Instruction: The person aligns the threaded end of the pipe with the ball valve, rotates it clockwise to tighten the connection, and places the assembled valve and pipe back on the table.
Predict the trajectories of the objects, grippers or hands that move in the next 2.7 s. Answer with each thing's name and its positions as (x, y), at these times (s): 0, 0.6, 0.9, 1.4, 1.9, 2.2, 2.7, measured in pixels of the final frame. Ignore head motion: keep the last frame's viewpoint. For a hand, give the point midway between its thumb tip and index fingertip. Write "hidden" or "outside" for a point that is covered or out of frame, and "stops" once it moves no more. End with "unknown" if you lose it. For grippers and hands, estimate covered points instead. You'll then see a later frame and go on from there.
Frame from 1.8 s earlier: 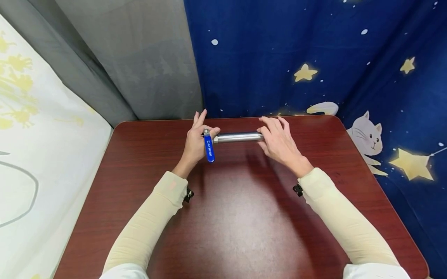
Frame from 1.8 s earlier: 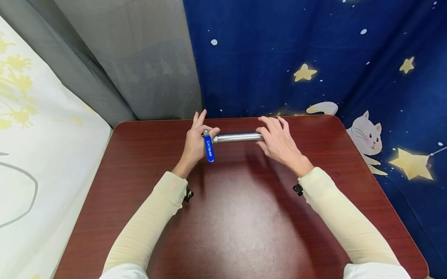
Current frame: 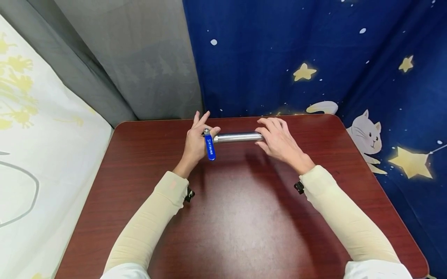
silver metal pipe: (241, 137) (242, 139) (241, 142) (241, 142) (238, 147) (237, 149) (237, 152)
ball valve with blue handle: (210, 141) (213, 144) (212, 144) (213, 148) (211, 151) (211, 153) (213, 155)
left hand: (214, 130) (217, 134) (216, 135) (217, 138) (215, 141) stops
right hand: (253, 137) (254, 139) (252, 141) (253, 141) (249, 146) (248, 148) (247, 151)

